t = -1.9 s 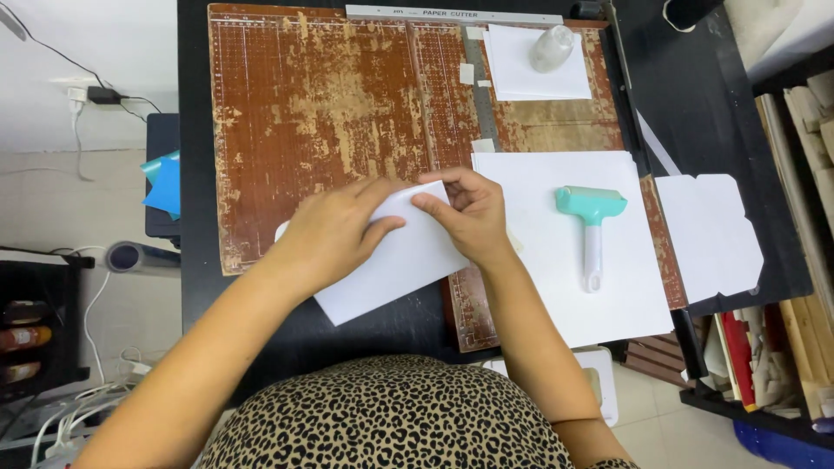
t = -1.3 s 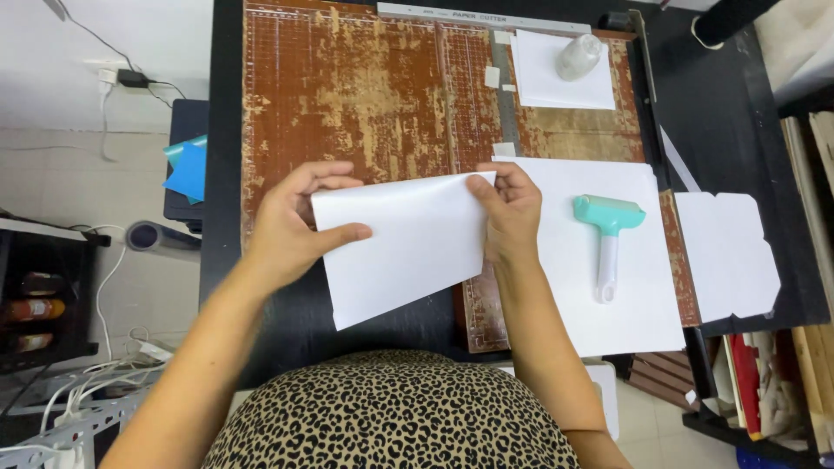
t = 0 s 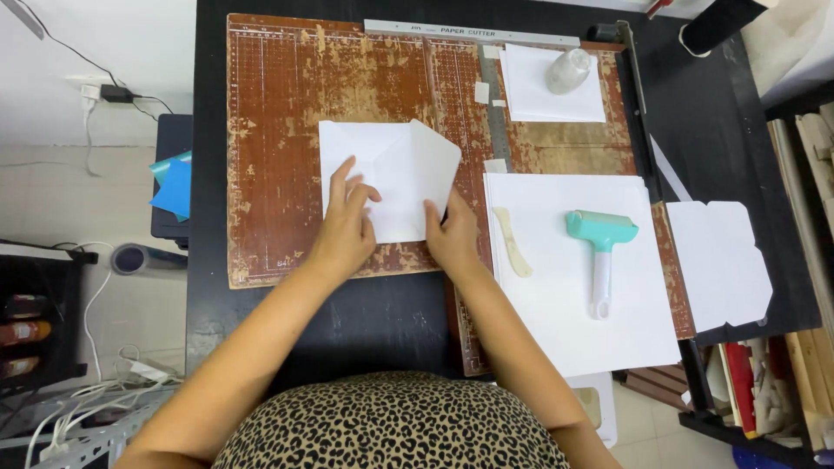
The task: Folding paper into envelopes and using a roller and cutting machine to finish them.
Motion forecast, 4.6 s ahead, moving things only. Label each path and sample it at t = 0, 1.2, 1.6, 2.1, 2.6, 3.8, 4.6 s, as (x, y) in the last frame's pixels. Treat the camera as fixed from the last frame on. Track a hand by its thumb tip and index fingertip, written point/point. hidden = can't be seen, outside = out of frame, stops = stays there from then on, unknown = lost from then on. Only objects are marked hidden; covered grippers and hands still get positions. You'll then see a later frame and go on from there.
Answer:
folded white paper envelope: (384, 181) (373, 178) (370, 179) (395, 184) (392, 188) (389, 247) (385, 255)
left hand: (360, 219)/(371, 203) (410, 203)/(405, 147) (391, 154)/(395, 126) (420, 259)/(406, 184) (376, 205)/(369, 221) (373, 219)/(358, 215) (370, 225)/(349, 209)
right hand: (426, 201)/(429, 190) (428, 207)/(426, 170) (422, 221)/(411, 178) (423, 213)/(443, 192) (398, 235)/(423, 163) (386, 225)/(388, 209) (386, 227)/(384, 222)

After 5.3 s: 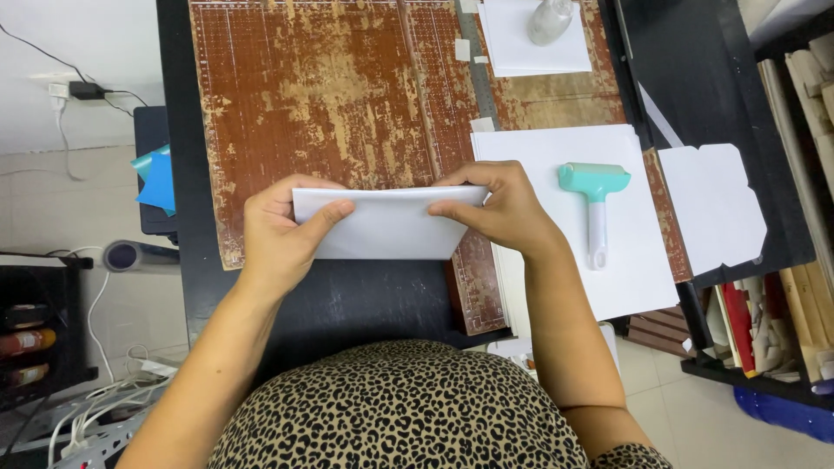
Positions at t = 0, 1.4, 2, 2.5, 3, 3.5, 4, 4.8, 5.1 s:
folded white paper envelope: (386, 223) (345, 150) (341, 149) (338, 155) (326, 167) stops
left hand: (352, 203)/(342, 192) (377, 195)/(361, 145) (380, 209)/(355, 142) (375, 181)/(341, 144) (361, 165)/(378, 133) (377, 164)/(375, 122) (386, 163)/(374, 118) (383, 165)/(365, 121) (385, 167)/(361, 123)
right hand: (430, 213)/(433, 194) (375, 183)/(362, 152) (370, 186)/(358, 149) (387, 189)/(383, 157) (385, 200)/(374, 163) (364, 234)/(376, 181) (431, 211)/(431, 173) (475, 202)/(488, 168) (481, 197)/(485, 167)

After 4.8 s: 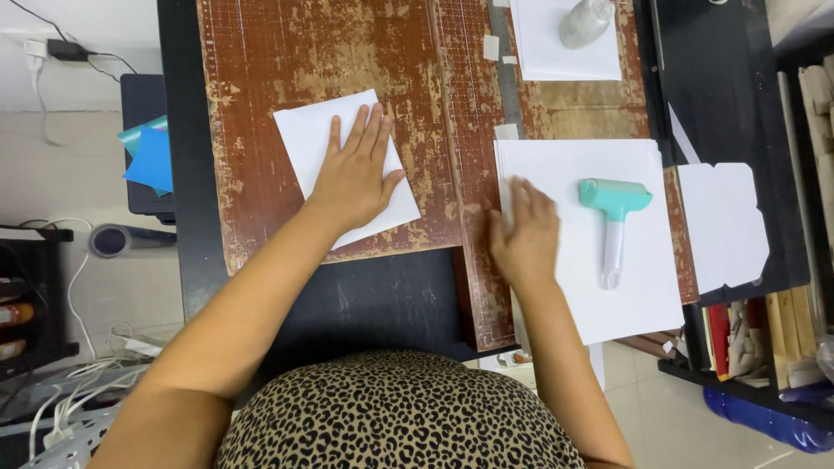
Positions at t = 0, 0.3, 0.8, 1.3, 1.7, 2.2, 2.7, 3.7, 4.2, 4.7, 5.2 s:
folded white paper envelope: (347, 167) (347, 169) (348, 171) (347, 169) (347, 169) (346, 170) (348, 171) (345, 178) (373, 170) stops
cream bone folder: (512, 210) (508, 207) (410, 159) (428, 211) (443, 252) (414, 172) (395, 115) (436, 141) hidden hidden hidden
left hand: (404, 171)/(387, 121) (406, 173)/(382, 122) (403, 173)/(382, 123) (389, 167)/(380, 121) (393, 164)/(380, 119) (385, 165)/(377, 124) (386, 166)/(377, 123) (356, 128)/(385, 141) (386, 199)/(386, 174) (387, 203)/(375, 171) (427, 223)/(386, 150)
right hand: (495, 213)/(512, 179) (499, 207)/(506, 175) (410, 160)/(397, 136) (426, 214)/(411, 191) (440, 257)/(432, 230) (411, 167)/(398, 151) (386, 114)/(378, 94) (401, 183)/(406, 141) (441, 164)/(443, 145) stops

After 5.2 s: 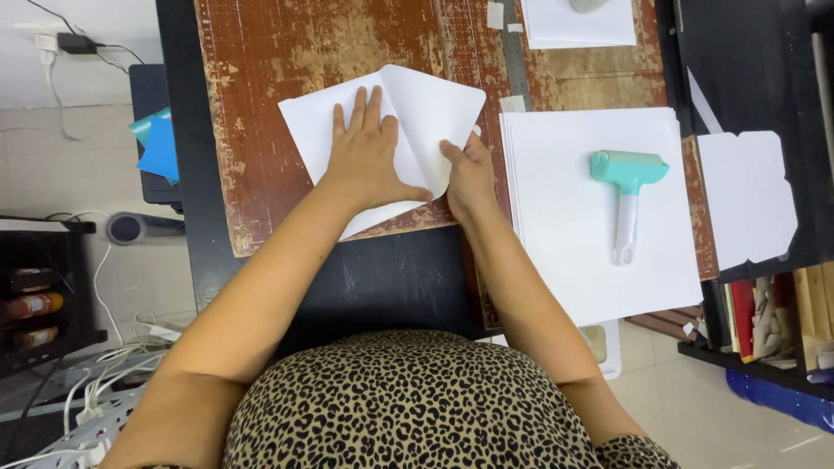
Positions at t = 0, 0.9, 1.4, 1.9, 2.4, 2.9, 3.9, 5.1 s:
folded white paper envelope: (374, 149) (351, 152) (351, 155) (352, 154) (379, 173) (327, 130) outside outside
cream bone folder: hidden (446, 103) (397, 104) (438, 202) (459, 182) (446, 188) stops
clear glass paperweight: (589, 4) (589, 4) (589, 4) (589, 4) (589, 4) (589, 4) outside outside
left hand: (431, 200)/(388, 127) (402, 162)/(385, 106) (411, 170)/(373, 98) (401, 156)/(376, 100) (395, 159)/(322, 65) (263, 69)/(267, 59) outside outside
right hand: (444, 142)/(443, 122) (455, 123)/(442, 101) (397, 120)/(389, 85) (437, 225)/(426, 189) (454, 200)/(457, 158) (615, 224)/(631, 203) (563, 1)/outside outside

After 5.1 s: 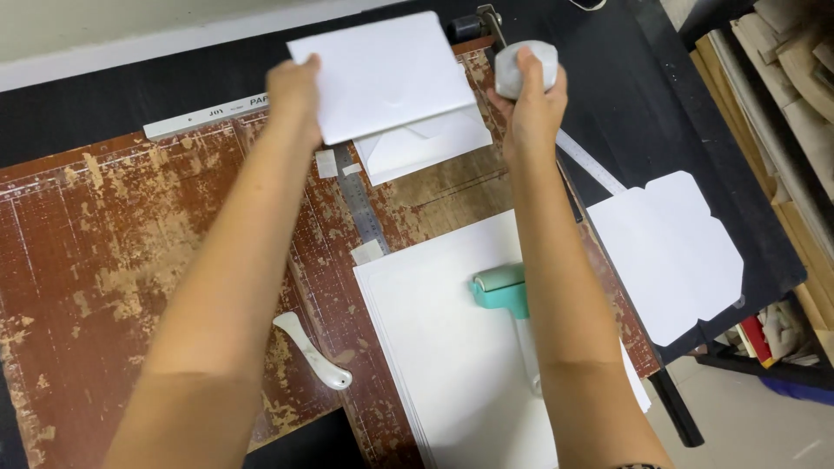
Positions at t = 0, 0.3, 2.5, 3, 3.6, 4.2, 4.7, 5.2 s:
folded white paper envelope: (382, 78) (401, 106) (410, 123) stops
clear glass paperweight: (525, 69) (464, 77) (418, 115) stops
white die-cut envelope blank: (667, 255) (667, 255) (717, 220) (228, 342) (162, 316) (144, 352) stops
left hand: (313, 58)/(317, 67) (356, 84)/(357, 99) (81, 370)/(75, 365) outside/(132, 463) outside outside/(157, 460) (155, 462)/(146, 465) (160, 457)/(144, 462)
right hand: (524, 54)/(534, 51) (439, 92)/(472, 50) outside (377, 351)/(399, 293) (258, 271)/(260, 259) (235, 462)/(213, 420) (233, 408)/(220, 412) (213, 417)/(234, 399)

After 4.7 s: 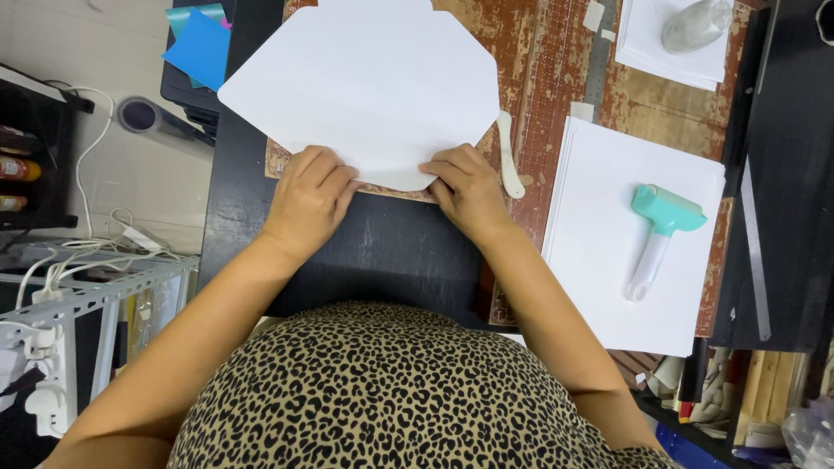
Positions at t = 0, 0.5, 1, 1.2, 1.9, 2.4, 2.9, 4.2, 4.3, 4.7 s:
cream bone folder: (508, 156) (508, 156) (508, 156) (508, 156) (508, 145) (504, 127) (462, 108) (538, 154) (549, 160) (549, 160)
white die-cut envelope blank: (367, 89) (365, 95) (366, 92) (367, 91) (373, 86) (361, 79) (355, 82) (385, 90) (391, 125) (372, 124)
left hand: (359, 176)/(350, 175) (360, 176)/(342, 174) (356, 172)/(336, 173) (356, 172)/(335, 173) (390, 154)/(406, 125) (428, 108)/(429, 88) (422, 109)/(431, 92) (410, 195)/(409, 99) (345, 253)/(368, 141) (342, 212)/(353, 186)
right hand: (428, 174)/(422, 170) (415, 171)/(430, 169) (413, 165)/(435, 161) (416, 164)/(436, 157) (482, 144)/(511, 124) (491, 137)/(495, 100) (450, 123)/(449, 83) (471, 114)/(462, 83) (470, 98)/(449, 76) (407, 51)/(394, 25)

